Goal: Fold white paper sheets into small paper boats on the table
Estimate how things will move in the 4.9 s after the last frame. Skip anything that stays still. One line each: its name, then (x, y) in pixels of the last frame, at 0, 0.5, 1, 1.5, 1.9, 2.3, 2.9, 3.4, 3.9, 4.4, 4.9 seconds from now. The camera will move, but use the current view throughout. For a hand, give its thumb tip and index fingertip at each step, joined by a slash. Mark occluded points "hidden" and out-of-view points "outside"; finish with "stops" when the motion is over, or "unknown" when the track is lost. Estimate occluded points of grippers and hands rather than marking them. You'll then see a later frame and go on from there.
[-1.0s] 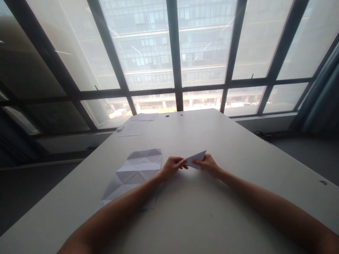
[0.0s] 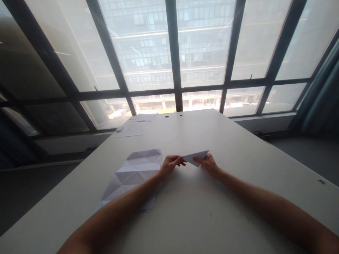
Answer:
folded white paper boat: (196, 157) (197, 157) (196, 157) (197, 157) (193, 162) (192, 165) (190, 160) (187, 160) (188, 156) (188, 157) (188, 160)
left hand: (183, 156)/(186, 162) (178, 152)/(182, 157) (181, 154)/(184, 160) (184, 157)/(185, 162) (187, 161)/(188, 161) (189, 165)/(186, 169) (186, 161)/(184, 166) (186, 160)/(184, 168) (187, 161)/(185, 170) (187, 162)/(185, 172) (187, 164)/(182, 174)
right hand: (194, 159)/(193, 156) (196, 157)/(194, 154) (195, 159)/(193, 156) (195, 158)/(194, 158) (192, 163)/(192, 165) (192, 161)/(194, 165) (192, 160)/(193, 168) (191, 163)/(194, 170) (194, 158)/(196, 166) stops

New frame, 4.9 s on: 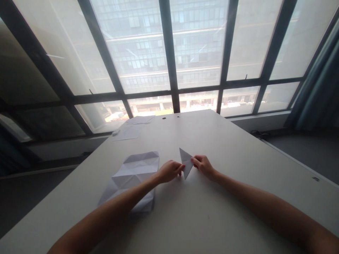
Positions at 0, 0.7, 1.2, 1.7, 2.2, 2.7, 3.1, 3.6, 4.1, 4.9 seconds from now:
folded white paper boat: (186, 162) (189, 155) stops
left hand: (185, 165)/(181, 176) (188, 155)/(184, 164) (186, 153)/(185, 162) (188, 156)/(189, 165) (186, 154)/(188, 163) (184, 152)/(188, 160) (184, 152)/(189, 159) (185, 152)/(189, 157) (185, 153)/(189, 160) (187, 154)/(189, 152)
right hand: (191, 158)/(196, 165) (194, 154)/(195, 160) (193, 154)/(194, 160) (194, 153)/(195, 160) (196, 152)/(196, 159) (195, 153)/(195, 160) (194, 153)/(196, 160) (195, 153)/(195, 160) (195, 152)/(196, 159) (196, 153)/(197, 151)

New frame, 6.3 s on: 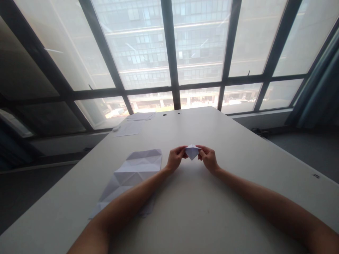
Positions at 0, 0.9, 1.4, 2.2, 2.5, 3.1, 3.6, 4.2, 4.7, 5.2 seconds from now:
folded white paper boat: (192, 152) (191, 150) (191, 152) (189, 153) (189, 153) (190, 155) (189, 157) (189, 158) (189, 154) (187, 151)
left hand: (187, 148)/(188, 147) (190, 154)/(186, 148) (192, 155)/(191, 155) (190, 154)/(191, 156) (190, 153)/(191, 155) (190, 154)/(191, 154) (188, 151)/(188, 157) (186, 148)/(189, 154) (187, 149)/(188, 155) (184, 147)/(185, 152)
right hand: (199, 150)/(195, 147) (192, 155)/(194, 145) (191, 156)/(194, 156) (190, 161)/(191, 164) (190, 159)/(191, 162) (191, 157)/(192, 160) (191, 160)/(195, 163) (191, 162)/(195, 164) (190, 160)/(193, 164) (191, 159)/(192, 164)

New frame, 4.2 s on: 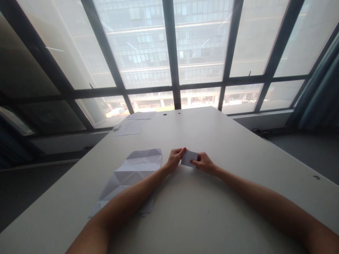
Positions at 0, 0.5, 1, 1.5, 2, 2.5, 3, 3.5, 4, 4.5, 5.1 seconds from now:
folded white paper boat: (189, 158) (189, 154) (187, 151) (190, 155) (190, 154) (192, 149) (192, 159) (191, 162) (192, 161) (192, 160) (194, 154)
left hand: (186, 148)/(189, 154) (187, 149)/(188, 155) (184, 147)/(185, 152) (192, 155)/(193, 156) (191, 154)/(192, 155) (188, 149)/(189, 153) (192, 154)/(190, 159) (192, 154)/(190, 159) (191, 153)/(191, 157) (190, 151)/(190, 157) (186, 147)/(188, 149)
right hand: (191, 162)/(195, 164) (190, 160)/(193, 164) (191, 159)/(192, 164) (193, 152)/(195, 158) (193, 152)/(195, 159) (196, 149)/(197, 156) (194, 153)/(194, 156) (192, 154)/(193, 159) (193, 153)/(193, 158) (194, 152)/(193, 156) (201, 146)/(200, 150)

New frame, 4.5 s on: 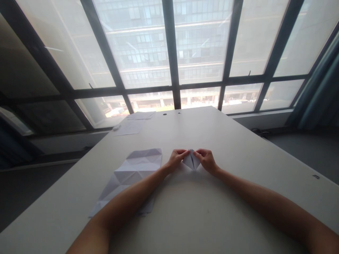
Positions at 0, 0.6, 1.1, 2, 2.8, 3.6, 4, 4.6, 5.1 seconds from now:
folded white paper boat: (192, 159) (194, 153) (195, 150) (193, 147) (192, 146) (195, 151) (194, 156) (186, 152) (188, 153)
left hand: (190, 151)/(190, 157) (186, 147)/(188, 148) (182, 145)/(184, 146) (177, 143)/(179, 144) (178, 144)/(178, 145) (186, 152)/(188, 145) (189, 162)/(195, 149) (188, 152)/(190, 152) (184, 146)/(189, 150)
right hand: (194, 152)/(193, 156) (201, 146)/(200, 150) (206, 143)/(205, 147) (207, 145)/(206, 144) (198, 148)/(196, 146) (204, 144)/(203, 149) (201, 147)/(202, 153) (190, 155)/(192, 162) (192, 155)/(193, 161)

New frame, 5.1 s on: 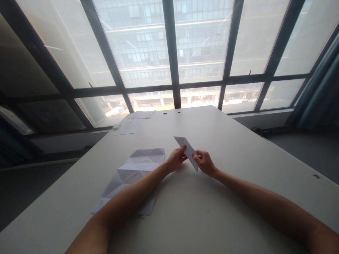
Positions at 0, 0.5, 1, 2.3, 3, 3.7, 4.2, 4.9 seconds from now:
folded white paper boat: (189, 152) (187, 156) (190, 159) (184, 152) (191, 155) (183, 146) (181, 146) (186, 148)
left hand: (185, 145)/(190, 149) (188, 148)/(189, 149) (191, 151)/(192, 149) (186, 147)/(185, 145) (184, 144)/(188, 146) (181, 143)/(182, 144) (179, 142)/(180, 143) (185, 145)/(186, 146)
right hand: (193, 154)/(194, 160) (191, 156)/(197, 163) (192, 153)/(192, 161) (194, 152)/(193, 159) (194, 153)/(197, 162) (191, 155)/(192, 163) (191, 160)/(193, 166) (196, 153)/(199, 162)

